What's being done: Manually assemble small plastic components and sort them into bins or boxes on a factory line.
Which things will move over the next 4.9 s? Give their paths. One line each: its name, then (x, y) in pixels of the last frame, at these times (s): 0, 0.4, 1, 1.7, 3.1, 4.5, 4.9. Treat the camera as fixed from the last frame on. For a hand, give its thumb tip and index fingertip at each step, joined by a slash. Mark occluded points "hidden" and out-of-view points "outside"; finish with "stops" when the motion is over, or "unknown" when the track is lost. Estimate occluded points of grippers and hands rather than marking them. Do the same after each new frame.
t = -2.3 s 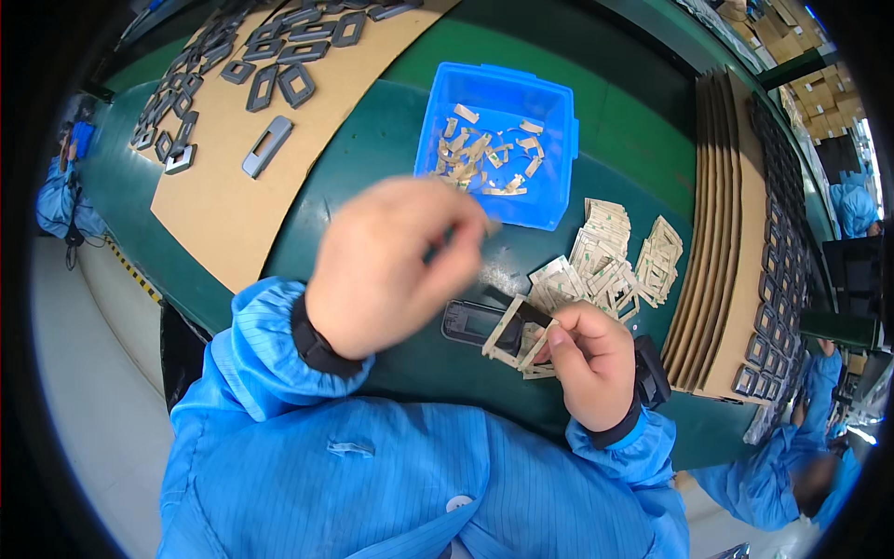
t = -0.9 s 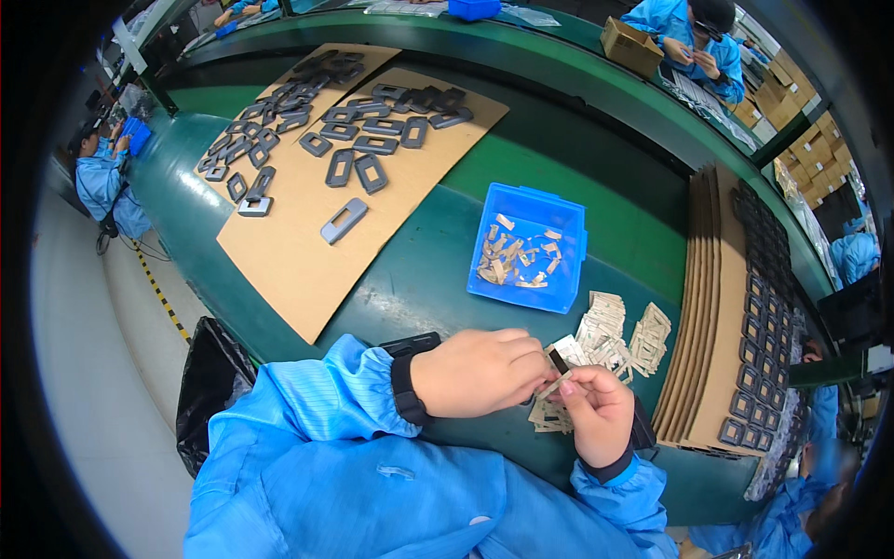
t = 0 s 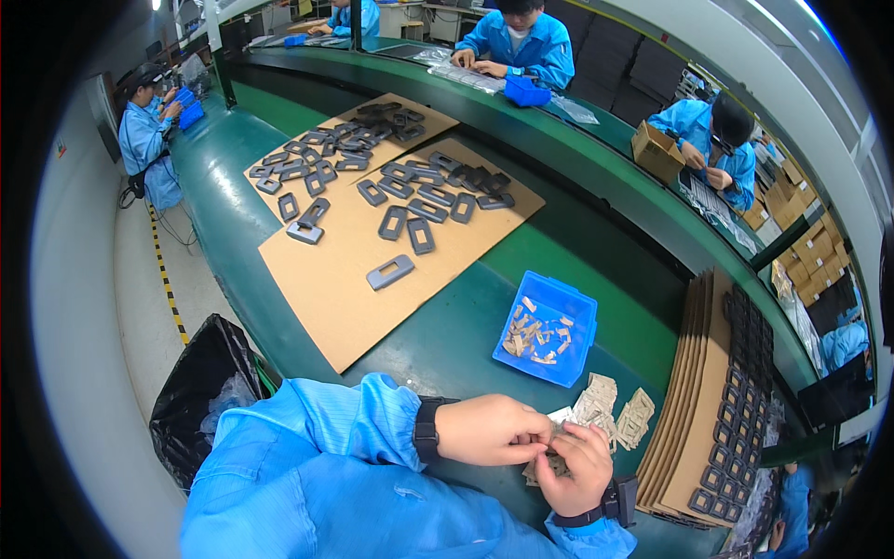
adhesive frame with tan paper backing: (550, 446) (556, 431) (553, 429) (565, 423) (553, 447) stops
left hand: (538, 454)/(539, 446) (544, 447)/(534, 439) (537, 444)/(533, 438) (536, 430)/(550, 418) (535, 449)/(543, 432) (531, 434)/(535, 430) (531, 450)/(534, 444)
right hand: (536, 455)/(550, 443) (541, 452)/(548, 441) (542, 451)/(547, 441) (572, 448)/(574, 418) (528, 458)/(543, 436) (533, 462)/(549, 447) (537, 456)/(550, 446)

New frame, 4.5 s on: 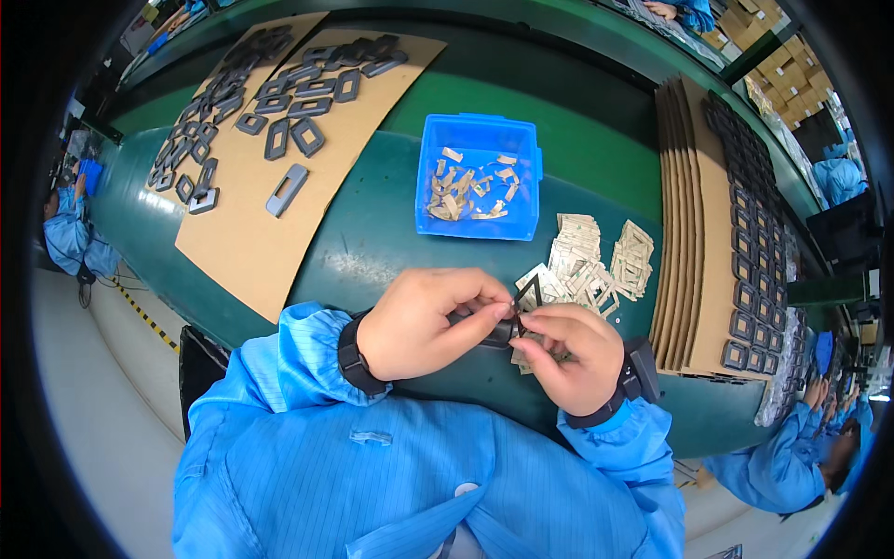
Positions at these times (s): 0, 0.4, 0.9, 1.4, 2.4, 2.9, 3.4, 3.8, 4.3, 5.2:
adhesive frame with tan paper backing: (524, 307) (528, 315) (538, 321) (524, 336) (532, 325) (524, 314) (495, 318) (486, 325) stops
dark gray plastic housing: (493, 334) (493, 334) (493, 334) (493, 334) (493, 334) (493, 334) (493, 334) (475, 327) stops
left hand: (498, 314)/(504, 306) (507, 333)/(509, 323) (513, 332)/(501, 326) (485, 303)/(479, 298) (497, 334)/(516, 321) (496, 319)/(520, 302) (433, 348)/(447, 303) (454, 345)/(463, 308) (451, 346)/(458, 315) (453, 345)/(457, 327)
right hand: (517, 346)/(527, 323) (520, 335)/(530, 320) (533, 328)/(535, 310) (549, 334)/(553, 327) (543, 336)/(539, 313) (546, 330)/(538, 310) (515, 336)/(518, 292) (500, 342)/(503, 304) stops

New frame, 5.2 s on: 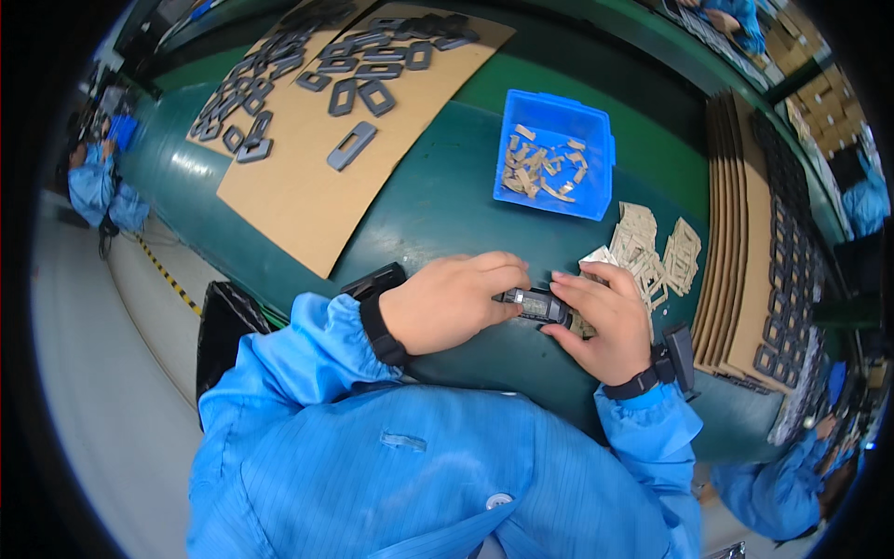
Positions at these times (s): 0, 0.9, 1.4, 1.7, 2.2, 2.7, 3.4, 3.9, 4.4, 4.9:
dark gray plastic housing: (532, 305) (500, 324) (500, 325) (510, 312) (527, 321) (616, 271) (584, 279) (518, 306) (519, 310) (521, 315)
left hand: (509, 323)/(514, 305) (494, 293)/(486, 282) (491, 296)/(483, 286) (492, 308)/(487, 295) (521, 312)/(516, 291) (606, 258)/(603, 245) (586, 272)/(583, 254) (464, 150)/(436, 132) (478, 75)/(471, 55) (479, 21)/outside
right hand: (554, 327)/(559, 289) (528, 305)/(540, 322) (522, 310)/(538, 324) (517, 318)/(527, 329) (533, 326)/(552, 284) (636, 272)/(644, 254) (601, 281)/(609, 267) (524, 307)/(536, 294) (514, 322)/(520, 304) (570, 304)/(573, 298)

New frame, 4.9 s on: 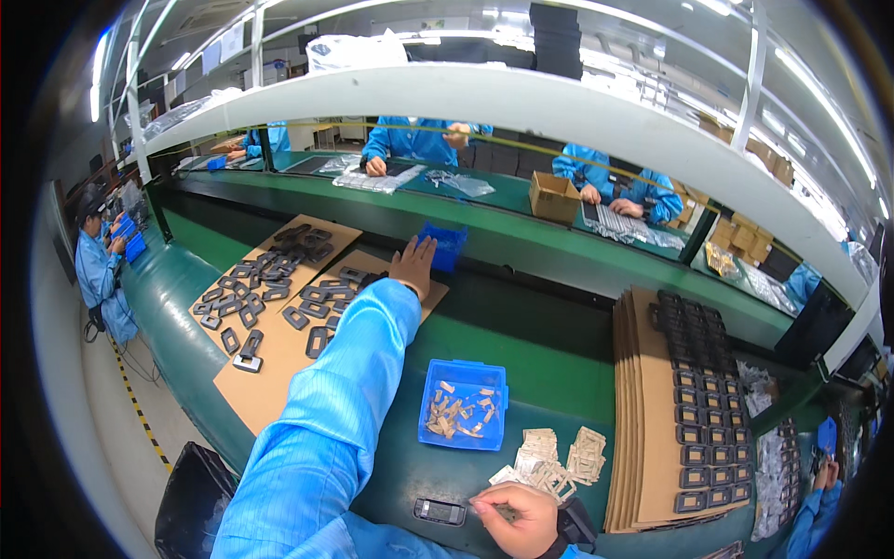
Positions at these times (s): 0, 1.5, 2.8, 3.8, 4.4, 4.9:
small blue plastic bin: (443, 247) (246, 556) (175, 534) (186, 537) (192, 535) (186, 545)
left hand: (422, 274)/(432, 243) (268, 550)/(257, 536) outside outside/(196, 555) outside/(198, 553) outside/(194, 551)
right hand: (477, 505)/(479, 502) (351, 517)/(340, 504) (228, 527)/(233, 502) (268, 534)/(232, 516) (243, 523)/(247, 507) (266, 546)/(233, 526)

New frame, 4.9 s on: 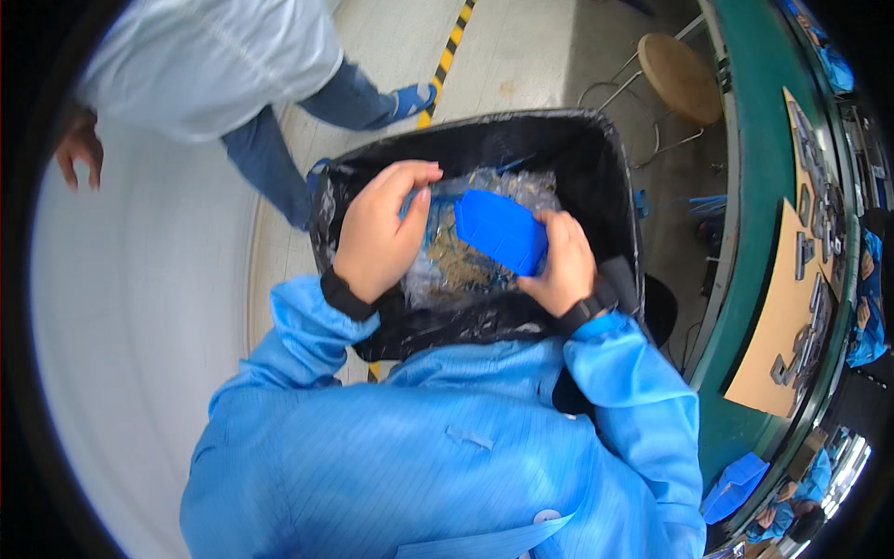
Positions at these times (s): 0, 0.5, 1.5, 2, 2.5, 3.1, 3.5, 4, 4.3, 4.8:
small blue plastic bin: (501, 232) (494, 237) (495, 294) (503, 294) (501, 292) (567, 198) (611, 213) (698, 345) (805, 401) (793, 364)
trash can with black liner: (475, 233) (475, 233) (477, 238) (478, 239) (483, 239) (473, 241) (482, 236) (482, 236) (482, 236) (494, 242)
left hand: (421, 192)/(434, 174) (459, 270)/(505, 191) (375, 273)/(337, 234) (363, 276)/(342, 239) (361, 280)/(342, 241) (368, 277)/(341, 240) (402, 311)/(397, 304) (719, 494)/(780, 355) (594, 427)/(635, 339) (475, 318)/(493, 265)
right hand: (527, 273)/(536, 216) (521, 277)/(497, 231) (503, 292)/(520, 249) (512, 308)/(525, 262) (513, 308)/(523, 266) (616, 199)/(568, 192) (673, 238)/(620, 212) (729, 492)/(777, 417) (798, 464)/(799, 444) (799, 412)/(798, 408)

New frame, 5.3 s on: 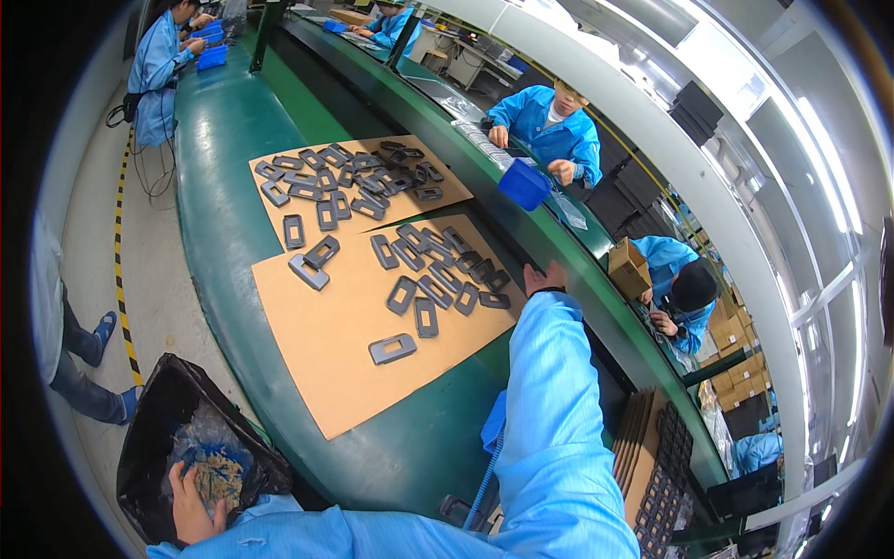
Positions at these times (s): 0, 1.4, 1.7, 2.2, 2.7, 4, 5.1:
dark gray plastic housing: (460, 511) (460, 511) (460, 511) (460, 511) (460, 511) (508, 512) (523, 513)
trash can with black liner: (203, 454) (185, 419) (165, 392) (138, 386) (166, 362) stops
left hand: (219, 512)/(190, 473) (136, 480)/(133, 472) (109, 442)/(107, 436) (96, 406)/(70, 372) (444, 536)/(465, 510) (500, 524)/(535, 505) (508, 499)/(515, 488)
right hand: (556, 259)/(550, 263) (374, 532)/(360, 535) (392, 508)/(377, 512) (380, 536)/(364, 537) outside (525, 524)/(528, 498) (512, 531)/(532, 519)

